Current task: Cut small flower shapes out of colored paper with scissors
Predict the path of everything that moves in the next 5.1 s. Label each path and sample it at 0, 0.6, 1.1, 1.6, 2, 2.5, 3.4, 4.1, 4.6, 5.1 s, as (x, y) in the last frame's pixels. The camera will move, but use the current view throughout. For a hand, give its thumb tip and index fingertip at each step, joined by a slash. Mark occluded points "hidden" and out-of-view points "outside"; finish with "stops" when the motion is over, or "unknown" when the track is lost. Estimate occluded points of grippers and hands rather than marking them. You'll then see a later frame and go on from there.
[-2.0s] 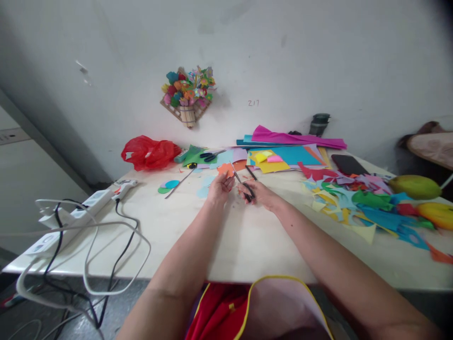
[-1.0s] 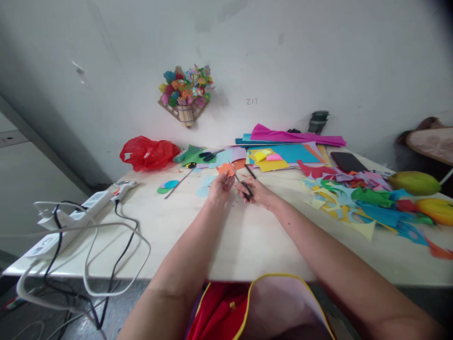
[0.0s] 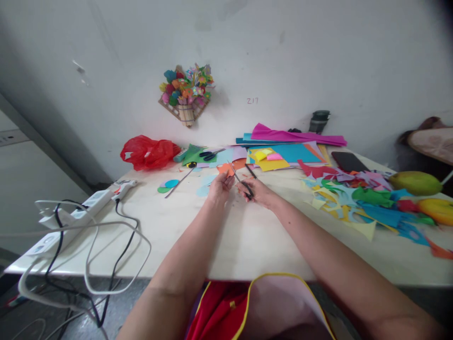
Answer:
black-handled scissors with silver blades: (243, 185) (242, 185) (249, 186) (252, 190) stops
right hand: (235, 188)/(239, 190) (234, 187)/(239, 191) (244, 188)/(248, 194) (246, 195)/(246, 196) (250, 197)/(248, 195) stops

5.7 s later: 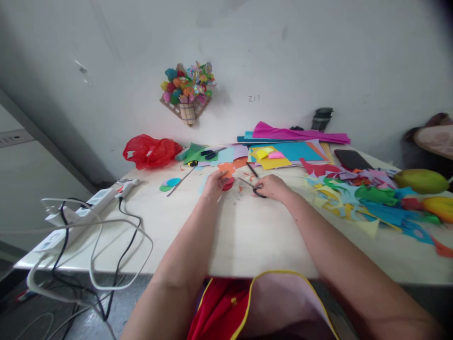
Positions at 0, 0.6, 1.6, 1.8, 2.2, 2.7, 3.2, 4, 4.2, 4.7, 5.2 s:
orange paper flower: (226, 171) (238, 175) (235, 174) (236, 175) (244, 181) (244, 177) (231, 172) (225, 167) (224, 166) (222, 166) (227, 167)
black-handled scissors with silver blades: (253, 187) (253, 191) (253, 191) (253, 191) (253, 191) (253, 191) (252, 191) (255, 180) (256, 178) (258, 180) (248, 181)
left hand: (225, 172)/(224, 170) (238, 175)/(235, 175) (235, 172)/(232, 173) (236, 174)/(234, 174) (243, 183)/(242, 183) (244, 180)/(241, 180) (233, 175)/(229, 175) (226, 170)/(225, 169) (225, 170)/(224, 169) (222, 170)/(221, 168) (228, 169)/(228, 167)
right hand: (253, 193)/(254, 190) (245, 182)/(243, 182) (254, 176)/(255, 181) (257, 176)/(258, 174) (247, 176)/(249, 180) (247, 179)/(250, 180) (256, 192)/(256, 187) unknown

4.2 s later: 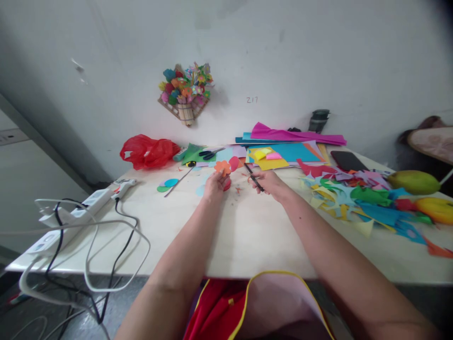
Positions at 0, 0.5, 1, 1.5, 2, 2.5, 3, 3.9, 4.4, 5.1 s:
black-handled scissors with silver blades: (253, 178) (256, 181) (246, 182) stops
right hand: (250, 182)/(247, 178) (247, 180)/(252, 184) (239, 183)/(243, 188) (237, 184)/(239, 188) stops

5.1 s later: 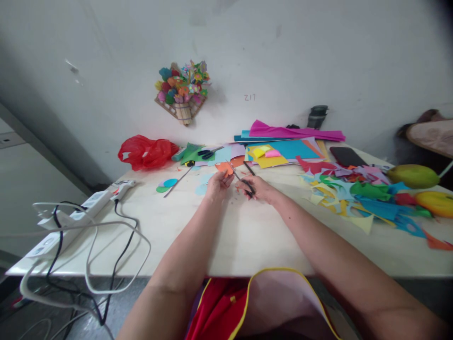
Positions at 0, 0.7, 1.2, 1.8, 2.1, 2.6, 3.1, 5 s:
orange paper flower: (224, 168) (223, 170) (227, 174) (232, 181) (232, 182) (232, 182) (232, 183) (229, 177)
black-handled scissors with silver blades: (242, 181) (248, 184) (253, 186) (254, 191) (254, 191) (253, 192) (253, 192) (251, 188)
left hand: (226, 172)/(225, 170) (223, 172)/(221, 170) (227, 176)/(229, 169) (229, 181)/(237, 174) (229, 182)/(236, 175) (230, 182)/(235, 178) (229, 181)/(234, 176) (227, 178)/(227, 173)
right hand: (235, 184)/(239, 189) (243, 185)/(244, 191) (250, 192)/(249, 194) (250, 199)/(250, 199) (250, 199)/(251, 200) (249, 200)/(251, 201) (249, 200)/(249, 200) (248, 196)/(248, 194)

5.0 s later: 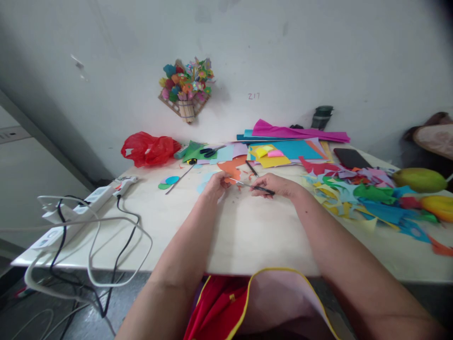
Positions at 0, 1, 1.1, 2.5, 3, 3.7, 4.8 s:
black-handled scissors with silver blades: (253, 187) (259, 180) (259, 179) (251, 181) stops
right hand: (250, 195)/(250, 193) (257, 186)/(259, 189) (256, 184)/(257, 188) (243, 183)/(250, 187) (243, 184)/(250, 188) (243, 184)/(247, 186) (246, 184)/(250, 189)

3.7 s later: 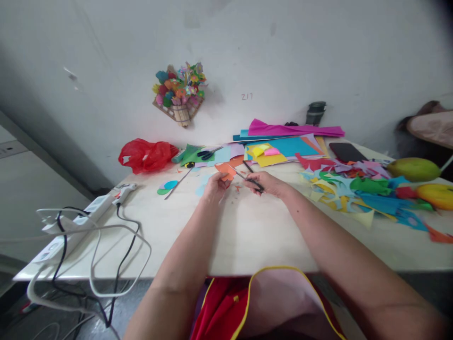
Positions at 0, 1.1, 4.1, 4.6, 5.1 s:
orange paper flower: (226, 172) (225, 172) hidden (233, 185) (228, 178)
black-handled scissors with silver blades: (248, 180) (249, 181) (255, 192) stops
right hand: (241, 184)/(245, 186) (244, 184)/(248, 189) (253, 200)/(255, 200) (253, 200)/(254, 199) (252, 201)/(253, 197)

